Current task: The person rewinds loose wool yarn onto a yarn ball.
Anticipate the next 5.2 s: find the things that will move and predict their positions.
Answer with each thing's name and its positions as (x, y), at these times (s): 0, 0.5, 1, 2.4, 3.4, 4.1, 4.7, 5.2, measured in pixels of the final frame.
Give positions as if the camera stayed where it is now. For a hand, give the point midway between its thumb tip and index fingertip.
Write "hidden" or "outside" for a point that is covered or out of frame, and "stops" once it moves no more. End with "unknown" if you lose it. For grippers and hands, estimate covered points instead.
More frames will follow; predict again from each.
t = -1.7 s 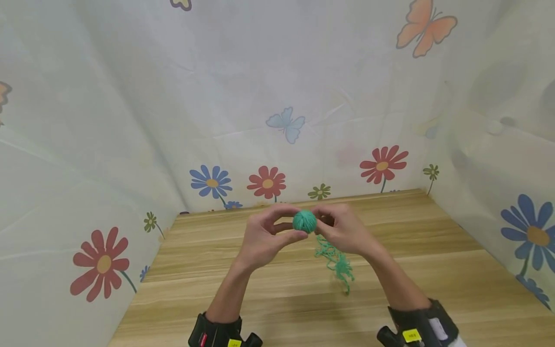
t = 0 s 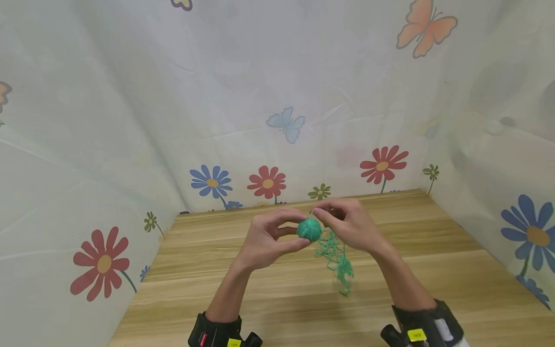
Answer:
green yarn ball: (310, 229) (302, 218) (299, 214) (305, 222) (303, 220) (311, 230) (302, 214) (302, 214)
left hand: (309, 230) (303, 219) (302, 217) (304, 223) (307, 222) (310, 232) (303, 216) (305, 216)
right hand: (316, 213) (310, 228) (313, 232) (317, 211) (317, 225) (317, 216) (311, 226) (313, 233)

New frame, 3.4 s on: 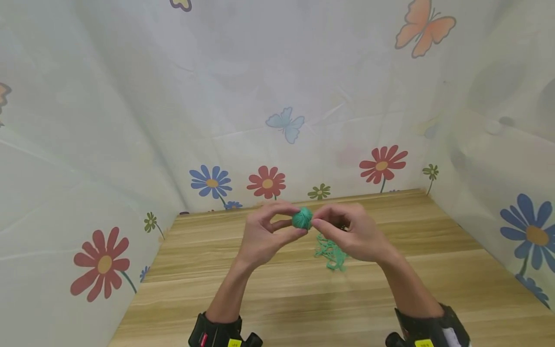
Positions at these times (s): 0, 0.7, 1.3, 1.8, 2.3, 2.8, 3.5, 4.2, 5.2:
green yarn ball: (302, 220) (310, 230) (301, 214) (301, 214) (312, 230) (311, 230) (300, 213) (302, 219) (311, 233)
left hand: (306, 221) (309, 232) (302, 216) (304, 216) (312, 230) (310, 231) (300, 216) (306, 220) (310, 232)
right hand: (316, 225) (316, 216) (310, 226) (312, 233) (320, 220) (318, 214) (310, 233) (317, 227) (319, 212)

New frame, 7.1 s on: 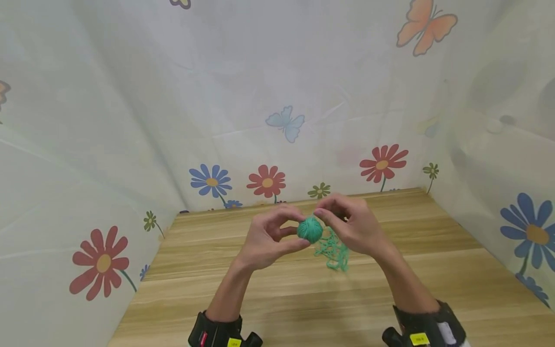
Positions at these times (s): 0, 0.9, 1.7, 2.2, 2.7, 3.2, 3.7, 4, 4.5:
green yarn ball: (310, 230) (302, 216) (298, 213) (309, 228) (309, 231) (300, 214) (300, 216) (308, 229) (310, 234)
left hand: (309, 231) (302, 217) (302, 215) (311, 229) (309, 231) (301, 215) (304, 218) (310, 228) (310, 234)
right hand: (319, 214) (310, 226) (312, 231) (316, 225) (316, 214) (309, 231) (312, 232) (315, 226) (320, 210)

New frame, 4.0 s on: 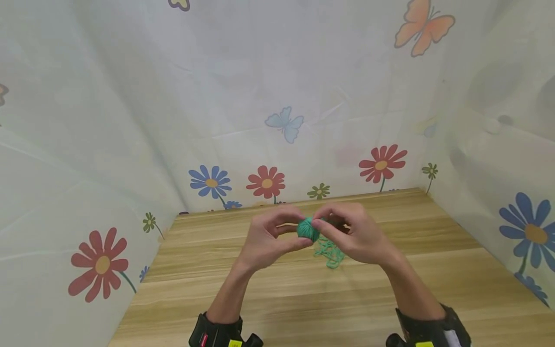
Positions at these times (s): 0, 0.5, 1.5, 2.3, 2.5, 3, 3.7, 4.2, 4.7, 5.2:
green yarn ball: (308, 229) (310, 235) (297, 213) (308, 230) (312, 235) (300, 216) (301, 217) (309, 232) (308, 230) (298, 211)
loose tangle of green yarn: (330, 253) (331, 249) (328, 257) (331, 256) (332, 256) (331, 259) (331, 262) stops
left hand: (310, 229) (310, 234) (299, 213) (308, 230) (310, 231) (300, 216) (303, 219) (308, 230) (307, 229) (298, 213)
right hand: (316, 227) (320, 210) (308, 235) (318, 217) (318, 213) (310, 228) (315, 227) (316, 221) (317, 212) (308, 235)

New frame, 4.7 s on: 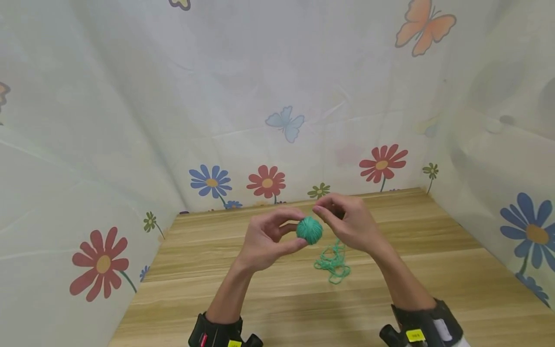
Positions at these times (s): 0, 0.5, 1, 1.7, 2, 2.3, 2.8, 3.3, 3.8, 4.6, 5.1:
green yarn ball: (309, 230) (299, 211) (300, 217) (304, 222) (309, 230) (314, 237) (307, 222) (299, 211) (307, 222) (313, 230) (301, 212)
loose tangle of green yarn: (333, 263) (333, 266) (333, 265) (333, 264) (333, 265) (333, 264) (333, 264) (333, 268) (336, 271) (337, 269) (335, 275)
left hand: (308, 229) (298, 213) (303, 218) (309, 221) (312, 228) (314, 234) (308, 223) (301, 212) (310, 223) (311, 231) (301, 215)
right hand: (318, 212) (308, 235) (312, 233) (318, 230) (319, 227) (323, 219) (311, 215) (310, 237) (320, 223) (318, 209) (309, 236)

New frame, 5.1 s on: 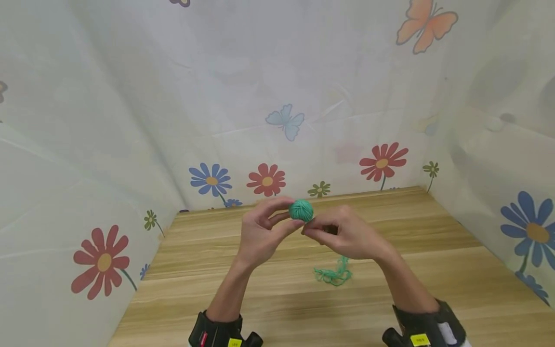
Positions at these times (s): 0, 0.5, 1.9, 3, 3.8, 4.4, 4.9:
green yarn ball: (302, 211) (306, 220) (299, 209) (313, 232) (303, 214) (305, 218) (312, 231)
loose tangle of green yarn: (336, 274) (336, 273) (335, 273) (340, 285) (343, 284) (346, 284) (348, 292)
left hand: (301, 214) (308, 222) (299, 212) (311, 232) (301, 216) (306, 221) (310, 232)
right hand: (310, 235) (319, 226) (309, 233) (319, 213) (312, 233) (321, 225) (320, 216)

